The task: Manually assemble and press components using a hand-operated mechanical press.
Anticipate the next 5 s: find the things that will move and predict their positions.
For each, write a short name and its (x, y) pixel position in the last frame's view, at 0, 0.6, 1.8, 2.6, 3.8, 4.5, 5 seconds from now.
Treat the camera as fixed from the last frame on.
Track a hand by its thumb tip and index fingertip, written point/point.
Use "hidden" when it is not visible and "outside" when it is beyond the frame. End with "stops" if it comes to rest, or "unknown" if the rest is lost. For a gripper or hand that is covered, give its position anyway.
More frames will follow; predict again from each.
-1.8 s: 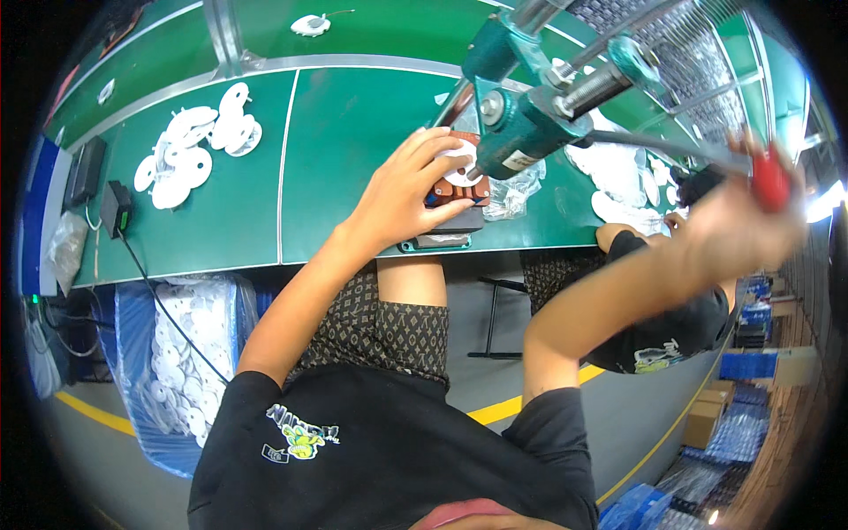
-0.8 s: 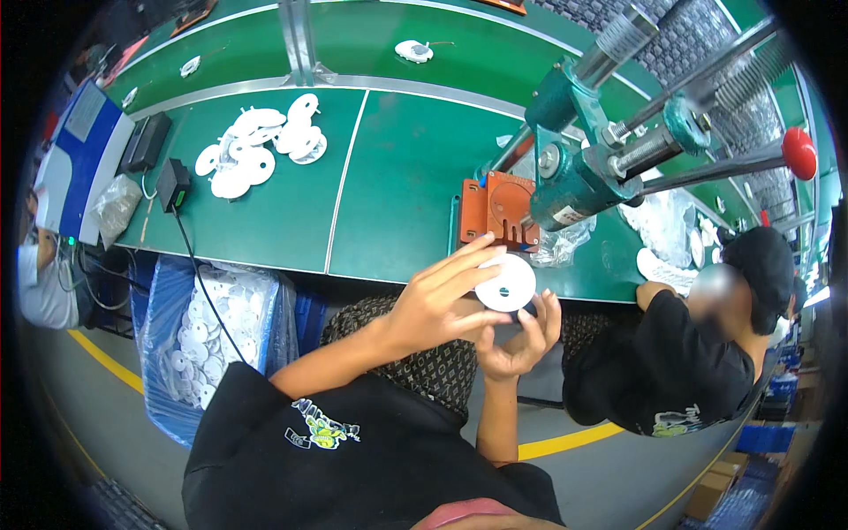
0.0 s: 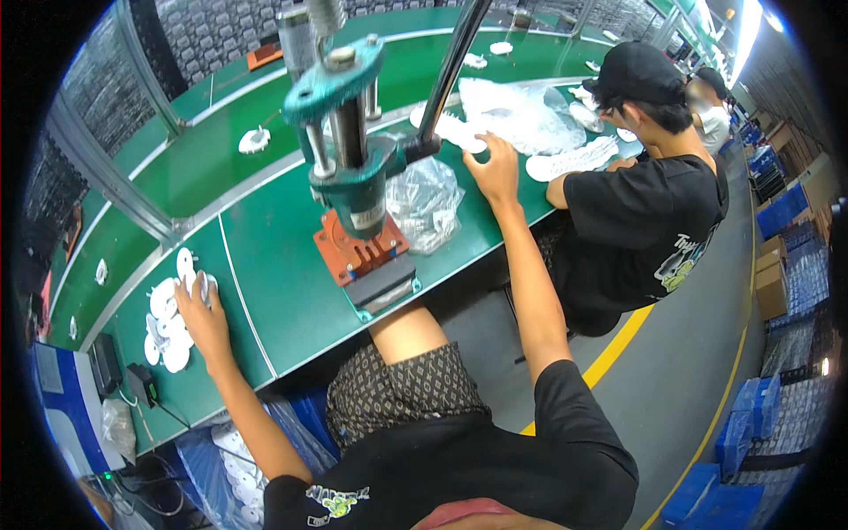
white plastic disc: (205, 289) (213, 291) (314, 306) (337, 320) (360, 226) (375, 267) (462, 225)
small metal pin: hidden hidden (441, 210) (348, 325) hidden hidden hidden
left hand: (206, 288)/(197, 276) (206, 287)/(204, 276) (321, 323)/(319, 306) (344, 341)/(335, 322) (382, 258)/(361, 228) (393, 285)/(371, 254) (260, 328)/(233, 298)
right hand: (469, 152)/(482, 137) (451, 152)/(465, 142) (451, 210)/(448, 207) (360, 327)/(357, 320) outside (575, 87)/(594, 39) (443, 245)/(469, 215)

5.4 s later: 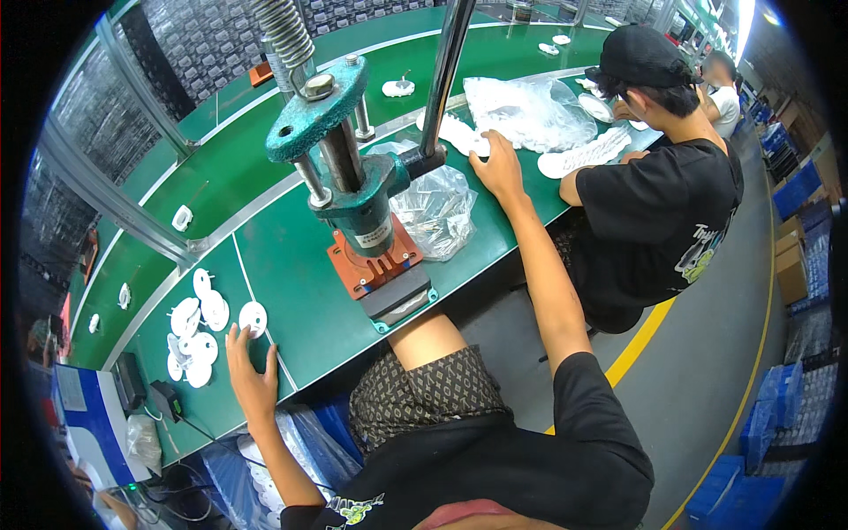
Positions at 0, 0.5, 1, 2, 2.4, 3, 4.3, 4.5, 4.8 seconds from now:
white plastic disc: (252, 319) (263, 321) (271, 335) (315, 322) (337, 345) (338, 344) (319, 330) (333, 304) (367, 243)
small metal pin: hidden hidden hidden (457, 220) (361, 336) (363, 331) hidden hidden hidden
left hand: (267, 351)/(244, 328) (268, 337)/(251, 313) (281, 345)/(264, 323) (339, 333)/(305, 303) (355, 356)/(334, 320) (357, 356)/(337, 320) (330, 345)/(320, 330) (340, 325)/(332, 311) (395, 280)/(371, 244)
right hand: (472, 152)/(484, 134) (471, 149)/(484, 131) (421, 230)/(419, 218) (465, 231)/(466, 219) (373, 338)/(373, 327) (376, 332)/(377, 322) (380, 367)/(372, 339) (417, 359)/(414, 340) (437, 337)/(435, 324)

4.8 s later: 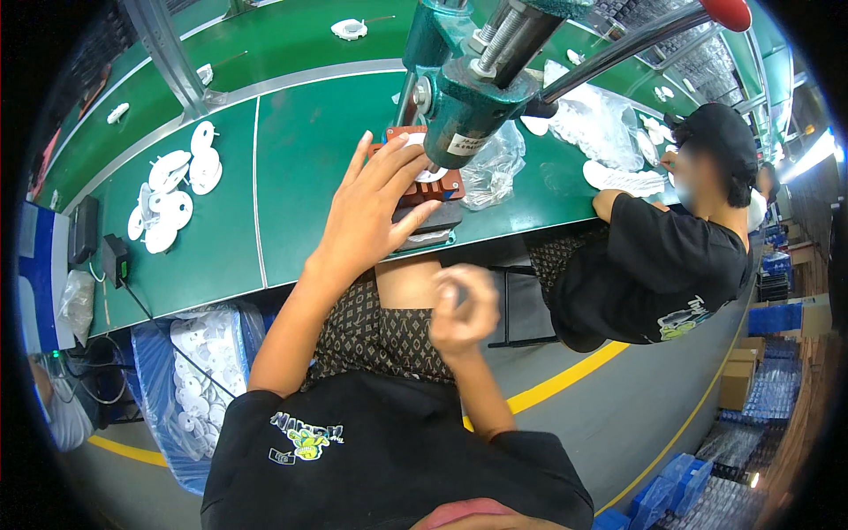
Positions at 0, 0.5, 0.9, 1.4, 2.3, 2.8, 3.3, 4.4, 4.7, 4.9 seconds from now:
press lever with red knob: (633, 45) (659, 107) (643, 153) (583, 53) stops
white plastic disc: (423, 156) (429, 156) (443, 151) (407, 260) (539, 128) (535, 120) (540, 125) stops
white plastic disc: (175, 209) (175, 209) (175, 209) (175, 209) (197, 213) (240, 218) (248, 237) (316, 228) (322, 239) (322, 242)
small metal pin: hidden hidden hidden hidden hidden hidden hidden (470, 199) (366, 268) (350, 258)
left hand: (430, 207)/(424, 160) (437, 196)/(426, 156) (442, 187)/(441, 139) (399, 282)/(409, 260) (182, 217)/(185, 213) (217, 215)/(224, 219) (228, 220)/(232, 226) (324, 250)/(306, 203) (336, 263)/(324, 216) (332, 262)/(325, 220)
right hand: (447, 283)/(455, 268) (794, 155)/(768, 115) (758, 282)/(764, 227) (395, 287)/(414, 266) (528, 133)/(540, 124) (527, 131)/(537, 122) (487, 161)/(492, 161) (483, 211)/(475, 192) (368, 275)/(375, 246) (349, 263)/(368, 255)

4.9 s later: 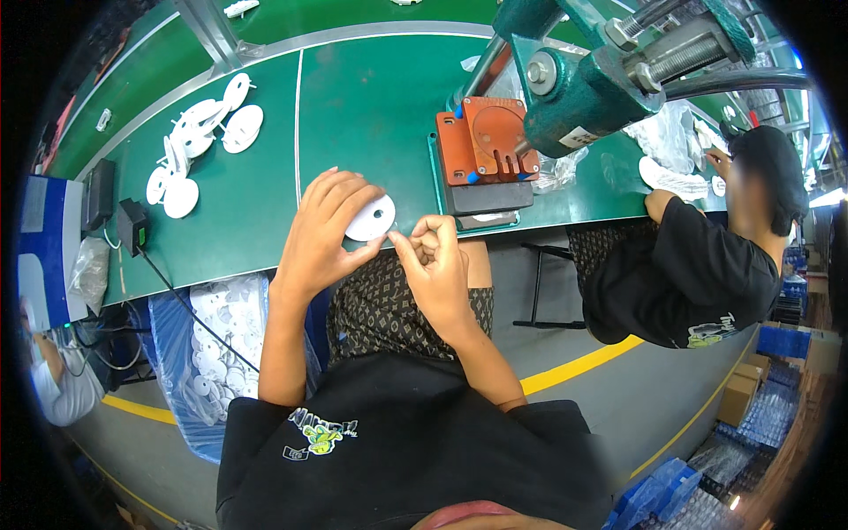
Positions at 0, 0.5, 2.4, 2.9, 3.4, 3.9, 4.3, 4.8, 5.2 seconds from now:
press lever with red knob: (745, 82) (745, 82) (721, 220) (715, 77) stops
white plastic disc: (370, 216) (376, 220) (519, 136) (494, 179) (607, 176) (599, 124) (597, 116) (608, 117) (608, 117)
white plastic disc: (242, 129) (242, 129) (242, 129) (242, 129) (242, 129) (241, 131) (250, 129) (341, 198) (351, 179)
left hand: (375, 236)/(372, 191) (379, 241)/(386, 198) (513, 174)/(521, 117) (497, 203)/(491, 169) (267, 145)/(251, 118) (243, 129)/(241, 120) (239, 126)/(239, 119) (327, 178)/(328, 184) (338, 176)/(334, 150)
right hand: (394, 238)/(415, 231) (395, 229)/(416, 228) (772, 363)/(761, 338) (692, 210)/(724, 168) (575, 185)/(609, 174) (581, 124)/(600, 121) (580, 116)/(598, 114) (520, 146)/(529, 138) (535, 135)/(540, 130)

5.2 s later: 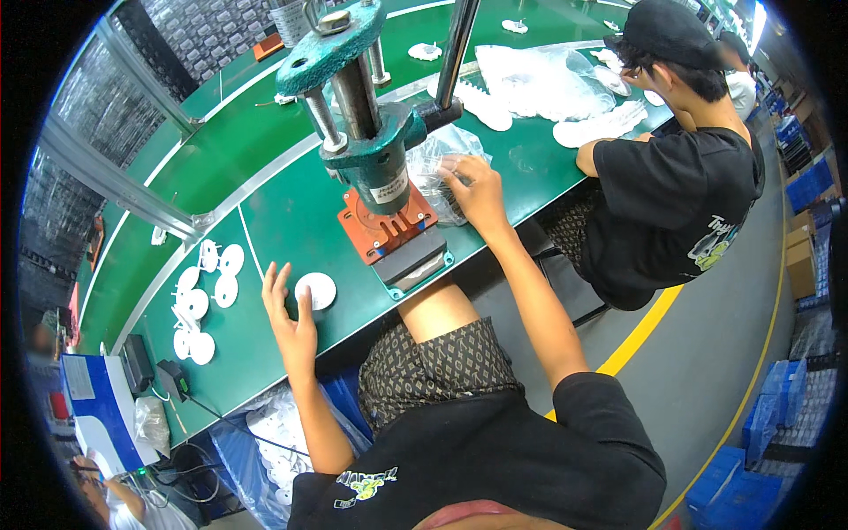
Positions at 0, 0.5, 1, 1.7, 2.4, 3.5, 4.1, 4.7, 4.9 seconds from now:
press lever with red knob: (457, 46) (457, 46) (457, 46) (457, 46) (457, 46) outside (536, 125) (472, 12) (472, 12)
white plastic disc: (315, 290) (327, 302) (342, 301) (346, 307) (346, 314) (390, 198) (399, 198) (415, 268) (420, 306)
small metal pin: hidden (461, 172) (472, 216) (349, 314) hidden hidden hidden hidden hidden
left hand: (304, 293)/(293, 274) (330, 325)/(316, 303) (347, 325)/(325, 306) (355, 329)/(337, 305) (360, 338)/(346, 317) (422, 233)/(392, 200) (410, 228)/(397, 195) (424, 287)/(411, 264) (424, 324)/(414, 299)
right hand: (440, 176)/(442, 168) (466, 177)/(465, 171) (458, 233)/(462, 213) (358, 313)/(353, 306) (405, 335)/(398, 314) outside (722, 226)/(706, 143) (438, 309)/(453, 292) (417, 320)/(422, 303)

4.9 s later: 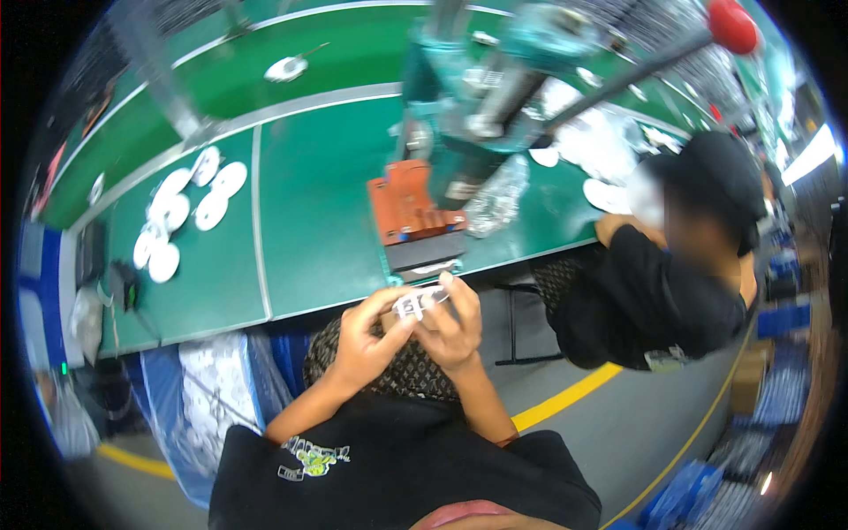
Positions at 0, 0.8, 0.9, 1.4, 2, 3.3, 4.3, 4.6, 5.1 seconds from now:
press lever with red knob: (636, 73) (636, 73) (636, 73) (636, 73) (636, 73) (636, 73) (636, 73) (627, 73) (605, 251)
white plastic disc: (421, 302) (554, 163) (552, 162) (549, 154) (549, 154) (549, 154) (549, 154) (549, 154) hidden
white plastic disc: (211, 209) (248, 243) (266, 243) (313, 231) (310, 239) (352, 274) (429, 188) (435, 187) (462, 189)
small metal pin: hidden hidden hidden hidden (513, 199) (351, 284) hidden hidden hidden
left hand: (417, 320)/(416, 293) (236, 251)/(234, 242) (249, 247)/(250, 244) (293, 232)/(290, 216) (316, 264)/(312, 239) (350, 300)/(347, 271) (437, 240)/(428, 198) (447, 227)/(432, 172) (451, 229)/(450, 178)
right hand: (407, 313)/(426, 300) (545, 165)/(559, 158) (542, 164)/(555, 158) (473, 193)/(480, 182) (526, 197)/(519, 193) (360, 286)/(357, 278) (449, 314)/(458, 300) (708, 6)/(722, 4) (683, 374)/(650, 373)

